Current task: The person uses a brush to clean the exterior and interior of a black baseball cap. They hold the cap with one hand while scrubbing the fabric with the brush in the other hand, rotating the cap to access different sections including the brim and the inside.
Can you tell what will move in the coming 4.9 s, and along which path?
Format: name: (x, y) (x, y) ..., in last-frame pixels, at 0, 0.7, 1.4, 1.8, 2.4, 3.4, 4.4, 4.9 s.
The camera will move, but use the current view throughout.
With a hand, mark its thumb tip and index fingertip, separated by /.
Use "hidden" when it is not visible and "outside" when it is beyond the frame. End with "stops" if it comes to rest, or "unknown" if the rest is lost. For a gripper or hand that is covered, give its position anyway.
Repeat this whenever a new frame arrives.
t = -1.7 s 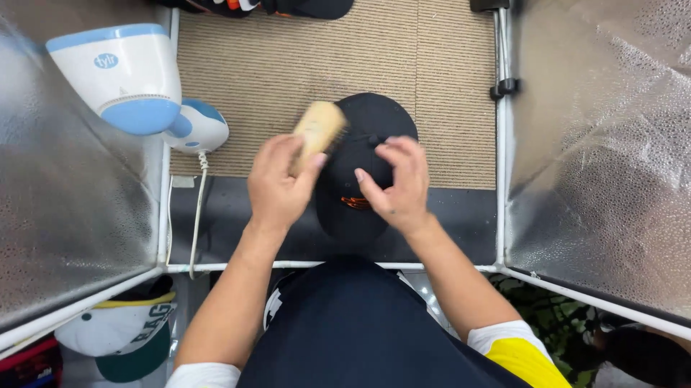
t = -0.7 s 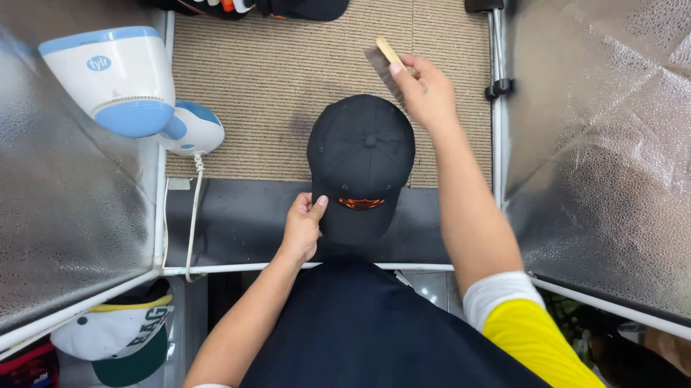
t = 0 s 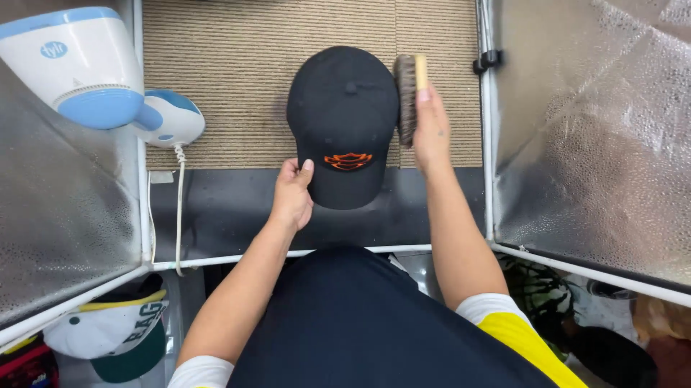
black baseball cap with orange logo: (342, 126) (341, 141) (347, 124) (343, 129) (340, 128) (340, 137) (342, 137) (349, 121)
wooden bristle brush: (411, 99) (364, 79) (301, 188) (410, 179) (328, 180) (437, 175) (430, 169) (430, 169)
left hand: (309, 163)/(310, 166) (310, 166)/(310, 165) (292, 192)/(300, 189) (303, 183)/(306, 178) (306, 191)/(307, 185) (290, 164)/(278, 154) (308, 104)/(284, 110) (315, 94)/(295, 97)
right hand: (419, 99)/(420, 90) (356, 106)/(361, 82) (301, 212)/(295, 188) (403, 198)/(412, 176) (342, 194)/(345, 176) (456, 170)/(460, 171) (383, 105)/(392, 105) (386, 95)/(393, 86)

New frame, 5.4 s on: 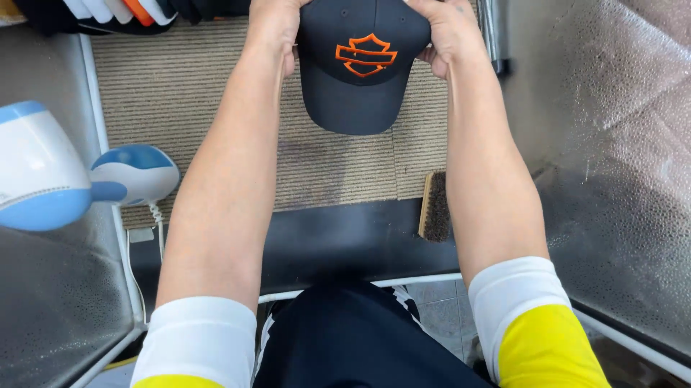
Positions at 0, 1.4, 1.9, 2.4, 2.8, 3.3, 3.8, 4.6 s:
black baseball cap with orange logo: (360, 52) (312, 196) (305, 196) (306, 221) (304, 220) (309, 225) (318, 228) (319, 222)
white curved cap insert strip: hidden (309, 203) (286, 194) (297, 213) (306, 231) (341, 162) (377, 94) (372, 96)
left hand: outside (252, 248)/(266, 206) (262, 223)/(255, 217) (261, 238)/(257, 236) (250, 237)/(247, 239) (255, 247)/(252, 231) (266, 261)/(260, 247) (268, 218)/(265, 219)
right hand: (404, 0)/outside (349, 144)/(357, 113) (308, 209)/(300, 193) (297, 188)/(305, 177) (320, 227)/(322, 218) unknown

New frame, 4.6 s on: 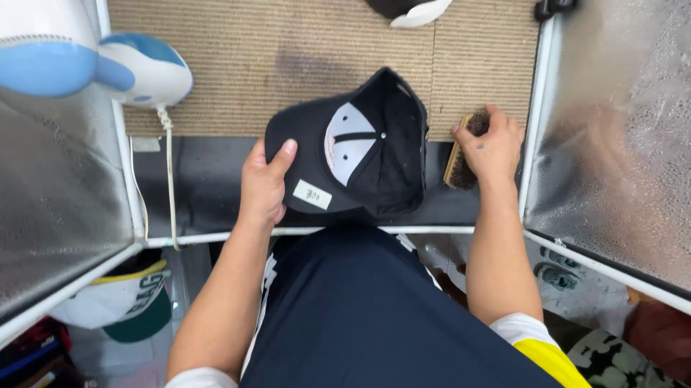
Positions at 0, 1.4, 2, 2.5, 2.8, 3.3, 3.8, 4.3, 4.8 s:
black baseball cap with orange logo: (348, 149) (371, 153) (360, 140) (361, 134) (371, 128) (355, 132) stops
wooden bristle brush: (465, 153) (336, 145) (304, 112) (318, 102) (292, 152) (316, 74) (299, 69) (299, 101) (308, 66)
left hand: (293, 136)/(289, 138) (319, 156)/(302, 125) (314, 166)/(292, 132) (317, 151)/(298, 118) (325, 163)/(289, 116) (319, 160)/(303, 135) (317, 157)/(299, 127) stops
right hand: (457, 131)/(489, 107) (351, 184)/(379, 170) (325, 155)/(324, 101) (345, 126)/(356, 78) (325, 175)/(325, 127) (339, 108)/(347, 67) (325, 117)/(327, 68) (317, 133)/(328, 102) (336, 105)/(333, 65)

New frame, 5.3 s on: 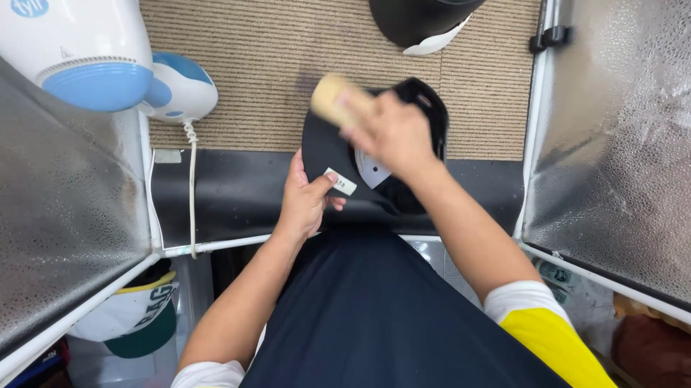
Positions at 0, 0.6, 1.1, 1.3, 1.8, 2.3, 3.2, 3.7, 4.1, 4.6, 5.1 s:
wooden bristle brush: (343, 106) (324, 150) (371, 75) (339, 114) (332, 129) (369, 91) (364, 100) (324, 156) (335, 106) (328, 134) (377, 71)
left hand: (333, 174)/(314, 145) (333, 171)/(322, 154) (326, 176)/(312, 155) (327, 177)/(314, 159) (328, 176)/(312, 153) (321, 174)/(305, 153) (322, 173)/(307, 154) (332, 174)/(319, 155) (331, 178)/(320, 157) (332, 173)/(317, 152) (330, 174)/(313, 152)
right hand: (345, 129)/(344, 97) (330, 175)/(318, 142) (363, 108)/(372, 69) (342, 139)/(338, 106) (337, 160)/(333, 126) (363, 120)/(374, 83) (361, 124)/(380, 91) (329, 183)/(329, 136) (334, 130)/(354, 90) (332, 163)/(339, 114) (369, 99)/(400, 68)

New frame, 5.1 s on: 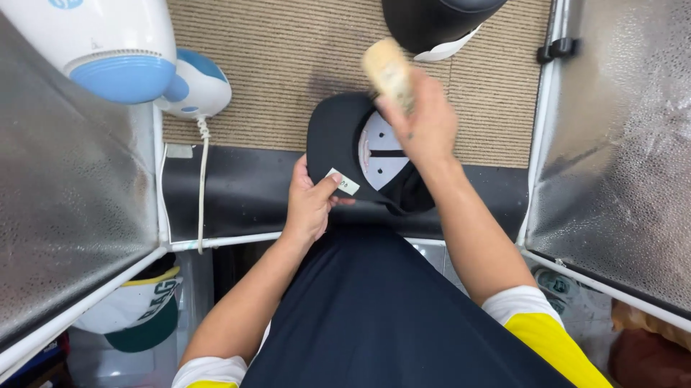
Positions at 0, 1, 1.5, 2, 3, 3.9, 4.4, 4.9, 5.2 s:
black baseball cap with orange logo: (376, 153) (378, 150) (385, 153) (381, 149) (392, 154) (383, 153) (386, 162) (393, 150) (392, 148)
wooden bristle brush: (390, 75) (373, 81) (346, 121) (356, 109) (337, 157) (369, 98) (366, 89) (340, 161) (337, 149)
right hand: (381, 102)/(412, 73) (365, 111)/(394, 69) (349, 146)/(359, 101) (354, 140)/(374, 95) (341, 183)/(343, 139) (361, 129)/(390, 88) (363, 115)/(386, 78) (346, 185)/(348, 141) (341, 175)/(347, 130)

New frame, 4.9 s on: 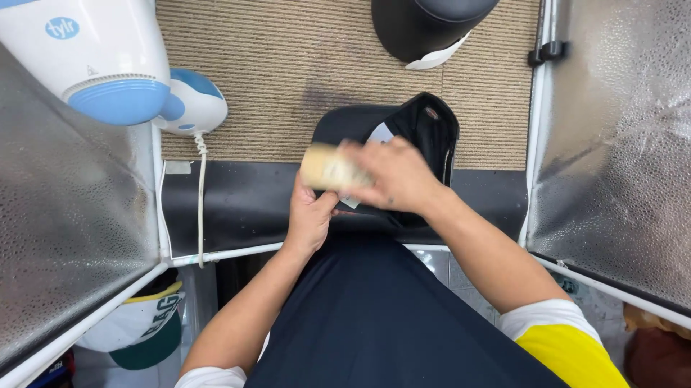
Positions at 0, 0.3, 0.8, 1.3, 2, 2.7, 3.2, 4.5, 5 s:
black baseball cap with orange logo: (389, 157) (387, 155) (372, 156) (325, 107) (330, 114) (330, 109) (327, 113) (335, 114) (337, 120)
wooden bristle brush: (336, 170) (332, 159) (356, 130) (418, 114) (414, 128) (388, 151) (407, 143) (414, 143) (395, 149)
left hand: (336, 190)/(320, 165) (341, 183)/(320, 156) (332, 154)/(320, 119) (322, 170)/(317, 151) (331, 171)/(322, 156) (332, 167)/(326, 158) (332, 171)/(332, 165) (337, 180)/(334, 167) (334, 182)/(332, 173)
right hand: (342, 193)/(343, 150) (337, 184)/(341, 139) (355, 160)/(361, 112) (405, 133)/(434, 109) (404, 150)/(424, 116) (380, 179)/(405, 142) (397, 166)/(420, 137) (402, 166)/(426, 134) (393, 175)/(404, 147)

